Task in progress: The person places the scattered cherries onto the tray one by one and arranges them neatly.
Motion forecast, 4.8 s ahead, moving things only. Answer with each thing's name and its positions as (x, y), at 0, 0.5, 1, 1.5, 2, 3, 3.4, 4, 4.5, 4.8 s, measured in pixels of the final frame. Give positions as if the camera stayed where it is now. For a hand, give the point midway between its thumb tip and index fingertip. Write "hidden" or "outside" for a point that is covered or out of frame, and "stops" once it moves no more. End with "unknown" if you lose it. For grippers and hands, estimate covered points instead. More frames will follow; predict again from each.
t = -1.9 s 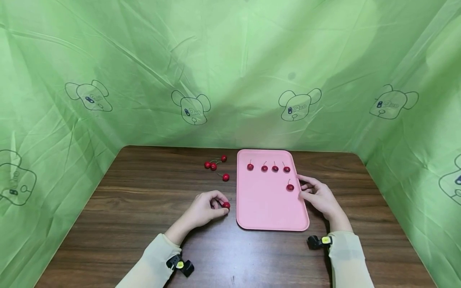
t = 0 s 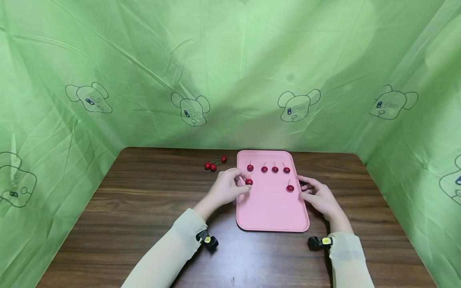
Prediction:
red cherry: (249, 182) (265, 178) (273, 179) (276, 183) (277, 184) stops
left hand: (249, 185) (266, 179) (274, 182) (277, 186) (279, 186) (279, 187) (272, 178) (239, 165) (218, 167) (220, 173)

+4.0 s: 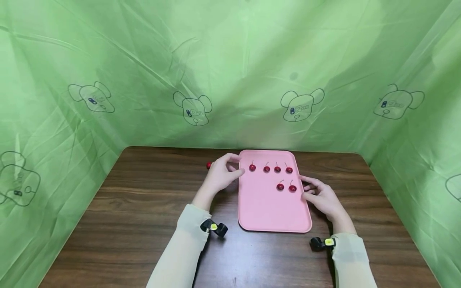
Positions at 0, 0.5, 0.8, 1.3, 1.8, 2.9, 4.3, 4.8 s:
left hand: (241, 165) (220, 166) (222, 172) (226, 176) (226, 178) (227, 181) (223, 177) (224, 174)

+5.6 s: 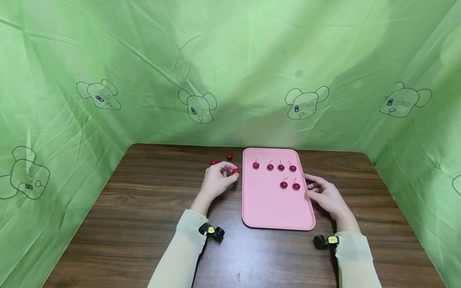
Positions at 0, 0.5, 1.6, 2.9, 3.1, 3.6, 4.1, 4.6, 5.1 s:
red cherry: (236, 171) (246, 171) (268, 179) (271, 183) stops
left hand: (236, 172) (246, 172) (269, 181) (273, 185) (272, 185) (272, 186) (271, 182) (249, 171) (220, 164)

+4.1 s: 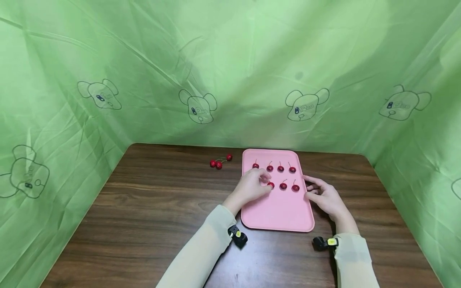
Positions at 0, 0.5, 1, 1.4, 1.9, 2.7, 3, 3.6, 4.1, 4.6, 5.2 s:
left hand: (270, 184) (248, 172) (220, 164) (214, 163) (218, 165) (221, 170) stops

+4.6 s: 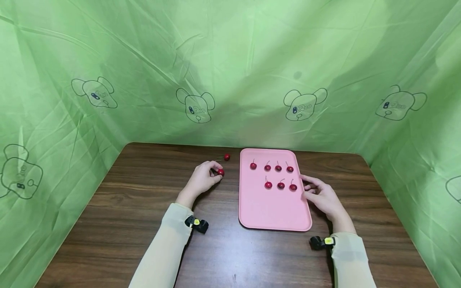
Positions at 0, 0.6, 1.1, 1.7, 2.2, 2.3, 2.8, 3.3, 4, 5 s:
red cherry: (220, 172) (222, 169) (229, 168) (243, 174) (250, 176) (251, 177) (253, 182) stops
left hand: (220, 174) (221, 171) (230, 170) (243, 177) (250, 177) (251, 179) (253, 183) (253, 184) (253, 185) (246, 175)

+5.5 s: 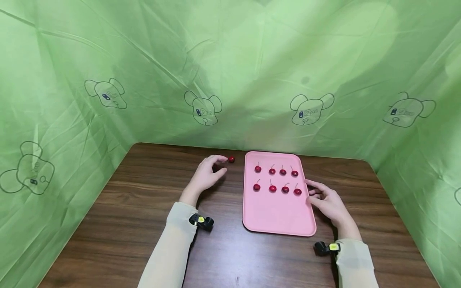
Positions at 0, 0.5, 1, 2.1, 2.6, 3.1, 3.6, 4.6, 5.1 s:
red cherry: (216, 165) (216, 165) (215, 166) (218, 169) (221, 167) (241, 169) (277, 188) (303, 207) (303, 210)
left hand: (225, 165) (215, 164) (215, 165) (217, 170) (221, 168) (241, 170) (277, 190) (303, 211) (303, 212)

